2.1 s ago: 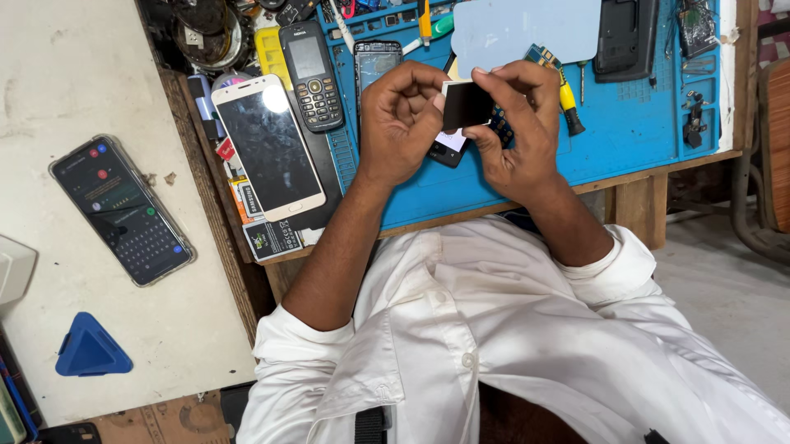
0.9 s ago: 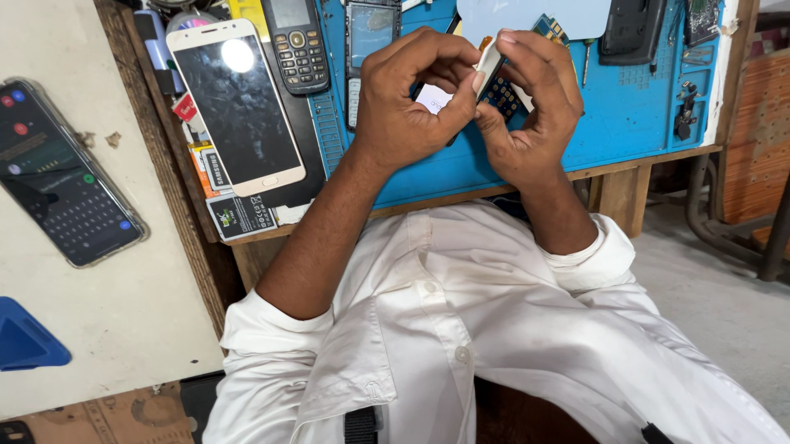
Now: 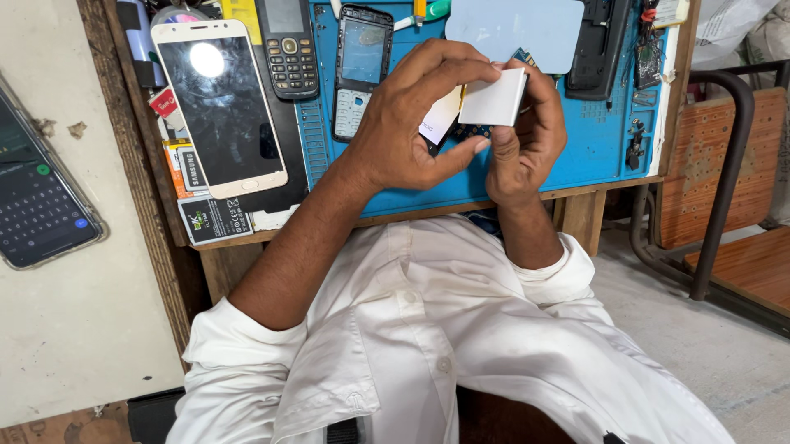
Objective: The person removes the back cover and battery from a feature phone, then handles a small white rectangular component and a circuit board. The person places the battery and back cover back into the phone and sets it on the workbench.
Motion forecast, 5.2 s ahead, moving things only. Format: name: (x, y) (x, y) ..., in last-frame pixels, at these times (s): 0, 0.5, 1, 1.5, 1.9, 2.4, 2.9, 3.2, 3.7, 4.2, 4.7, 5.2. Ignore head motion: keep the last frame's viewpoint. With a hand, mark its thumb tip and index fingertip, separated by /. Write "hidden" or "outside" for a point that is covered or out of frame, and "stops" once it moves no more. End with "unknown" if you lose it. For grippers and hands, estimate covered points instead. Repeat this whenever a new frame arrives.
left hand: (479, 144)/(491, 76) (484, 140)/(492, 67) (476, 133)/(495, 54) (503, 132)/(513, 82) (502, 129)/(511, 82) (491, 129)/(505, 89) (488, 135)/(500, 94) (486, 139)/(498, 91) (490, 131)/(500, 60) (485, 137)/(498, 86) (491, 139)/(502, 84) (478, 124)/(483, 86)
right hand: (504, 132)/(520, 70) (514, 127)/(522, 68) (503, 124)/(503, 70) (511, 127)/(510, 81) (509, 122)/(510, 78) (518, 136)/(527, 79) (519, 132)/(522, 74) (517, 137)/(522, 75) (499, 125)/(530, 64) (494, 128)/(516, 69) (504, 120)/(518, 61) (490, 126)/(520, 68)

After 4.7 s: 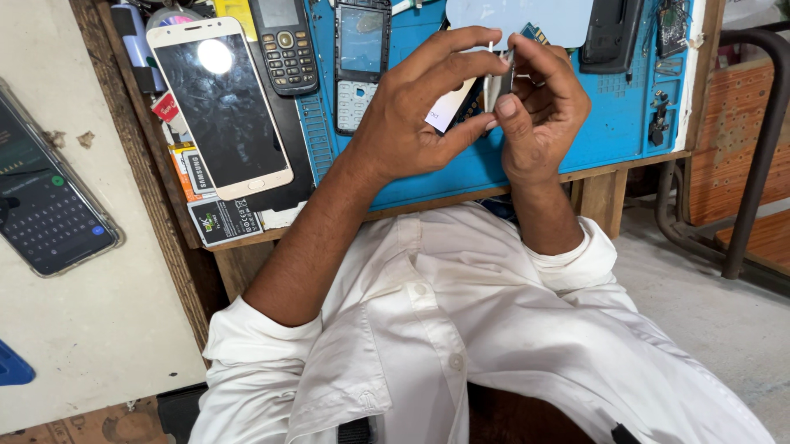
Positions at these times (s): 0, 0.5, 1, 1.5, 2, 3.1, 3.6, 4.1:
small LCD screen with white backing: (499, 78) (491, 79) (479, 71) (483, 80) (505, 93) (489, 87) (494, 85) (495, 82)
left hand: (494, 124)/(503, 67) (480, 110)/(482, 69) (455, 93)/(476, 58) (457, 91)/(485, 61) (483, 122)/(482, 98) (470, 105)/(470, 44) (474, 114)/(481, 49) (461, 119)/(489, 52)
right hand: (507, 103)/(520, 40) (493, 111)/(522, 48) (466, 109)/(510, 53) (473, 117)/(521, 57) (507, 121)/(540, 65) (480, 117)/(522, 63) (484, 113)/(518, 59) (481, 110)/(520, 53)

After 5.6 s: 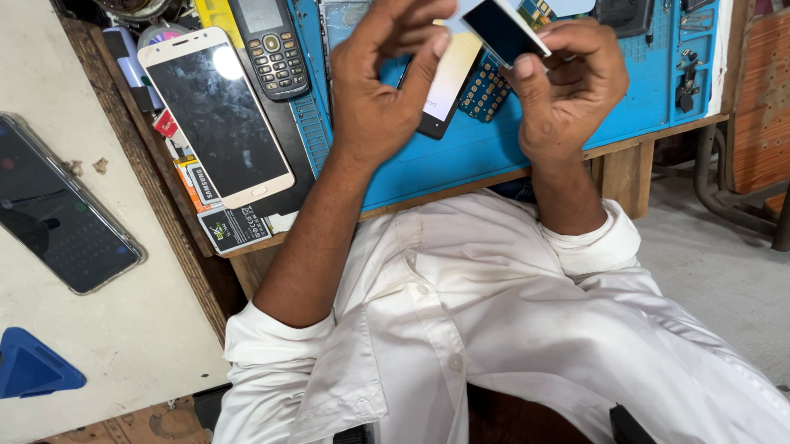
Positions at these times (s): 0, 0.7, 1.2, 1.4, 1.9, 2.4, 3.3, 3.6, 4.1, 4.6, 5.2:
small LCD screen with white backing: (504, 31) (644, 30) (615, 32) (584, 45) (564, 66) (557, 92) (537, 78) (557, 79) (534, 76) (528, 66) (524, 54)
thin gray metal backing plate: (531, 71) (531, 71) (531, 71) (531, 71) (520, 61) (548, 77) (512, 78) (516, 69) (502, 55) (492, 62) (483, 50)
left hand: (440, 38)/outside (416, 17)/outside (513, 132)/(542, 76) (510, 136)/(527, 82) (510, 137)/(512, 83) (530, 141)/(540, 89) (516, 118)/(531, 38) (502, 81)/(509, 22) (489, 65)/(492, 16) (510, 97)/(513, 21) (501, 84)/(499, 7)
right hand: (526, 59)/(544, 41) (631, 44)/(677, 20) (621, 54)/(638, 47) (609, 63)/(620, 60) (585, 85)/(598, 79) (570, 77)/(586, 85) (545, 67)/(560, 59) (548, 88)/(559, 75) (546, 91)/(544, 65) (541, 77)/(550, 50) (522, 90)/(562, 23)

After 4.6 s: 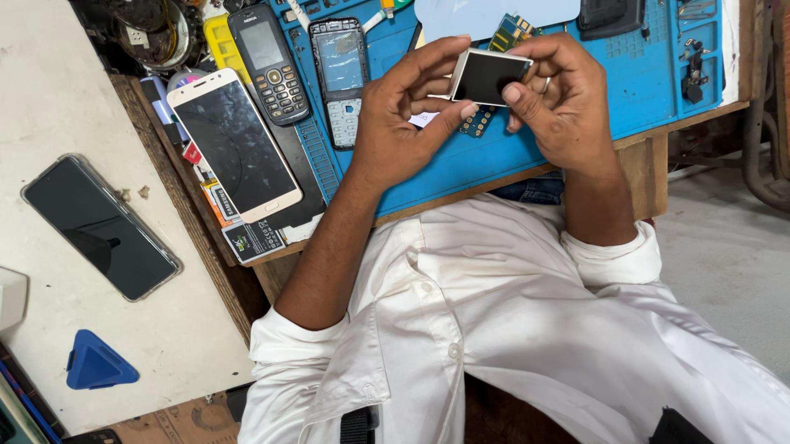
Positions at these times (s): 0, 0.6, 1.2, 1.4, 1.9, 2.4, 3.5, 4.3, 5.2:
small LCD screen with white backing: (490, 78) (485, 67) (478, 69) (480, 67) (476, 72) (482, 89) (484, 101) (488, 99) (485, 85)
left hand: (473, 108)/(462, 40) (465, 97)/(448, 30) (467, 102)/(447, 33) (467, 99)/(450, 34) (459, 88)/(448, 31) (465, 99)/(471, 64) (474, 106)/(474, 92) (471, 102)/(477, 90) (464, 102)/(467, 70)
right hand: (508, 86)/(516, 59) (492, 99)/(521, 33) (487, 98)/(514, 34) (485, 96)/(515, 33) (483, 108)/(513, 33) (504, 96)/(508, 74) (492, 107)/(504, 87) (486, 105)/(507, 87) (513, 82)/(523, 61)

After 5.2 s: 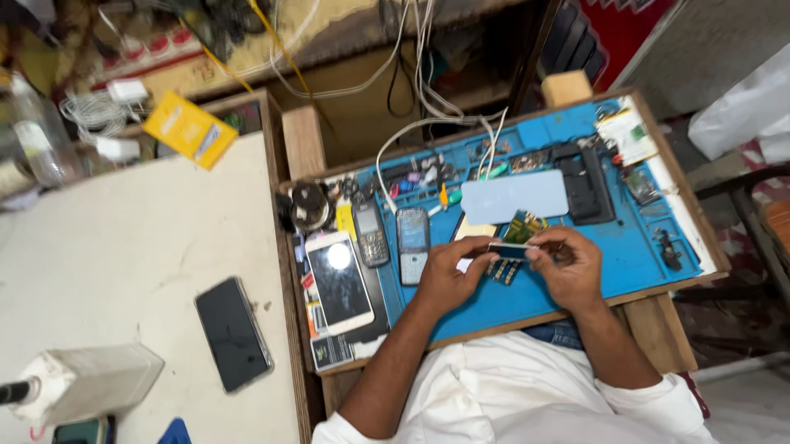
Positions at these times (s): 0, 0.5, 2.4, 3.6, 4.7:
small LCD screen with white backing: (510, 250) (507, 251) (489, 232) (558, 225) (513, 240)
thin gray metal backing plate: hidden hidden hidden (557, 221) (515, 235)
black phone front housing with white keypad: (412, 245) (412, 245) (412, 245) (416, 250) (509, 286)
left hand: (496, 258)/(497, 241) (491, 255)/(489, 241) (477, 246)/(472, 218) (436, 242)/(396, 201) (491, 263)/(484, 218)
right hand: (529, 250)/(534, 239) (508, 257)/(512, 234) unknown

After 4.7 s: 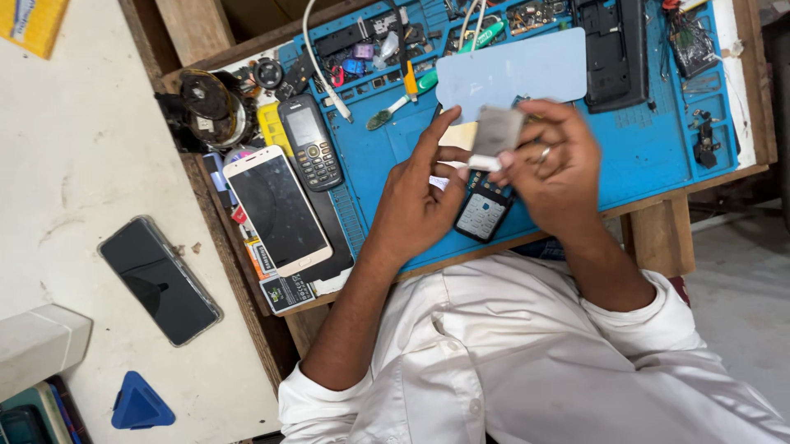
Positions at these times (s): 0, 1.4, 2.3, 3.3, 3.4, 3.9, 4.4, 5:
small LCD screen with white backing: (495, 138) (493, 150) (493, 153) (362, 105) (361, 108) (367, 106) (369, 110) (393, 113)
thin gray metal backing plate: (497, 132) (494, 145) (493, 148) (359, 102) (358, 105) (364, 103) (367, 108) (391, 110)
black phone front housing with white keypad: (486, 197) (487, 169) (493, 172) (378, 121) (378, 124) (383, 122) (386, 125) (411, 127)
blue-green keypad circuit board: (504, 149) (504, 149) (504, 149) (504, 133) (506, 122) (509, 114) (542, 93) (539, 106)
left hand: (466, 176)/(456, 112) (468, 169)/(460, 125) (479, 177)/(467, 127) (379, 130)/(371, 102) (381, 131)/(369, 104) (391, 132)/(379, 98) (420, 148)/(369, 98) (439, 164)/(389, 98)
right hand: (504, 153)/(524, 104) (501, 155)/(512, 118) (489, 164)/(498, 127) (485, 195)/(504, 133) (494, 181)/(508, 133) (484, 156)/(523, 90) (551, 122)/(579, 74) (576, 112)/(533, 82)

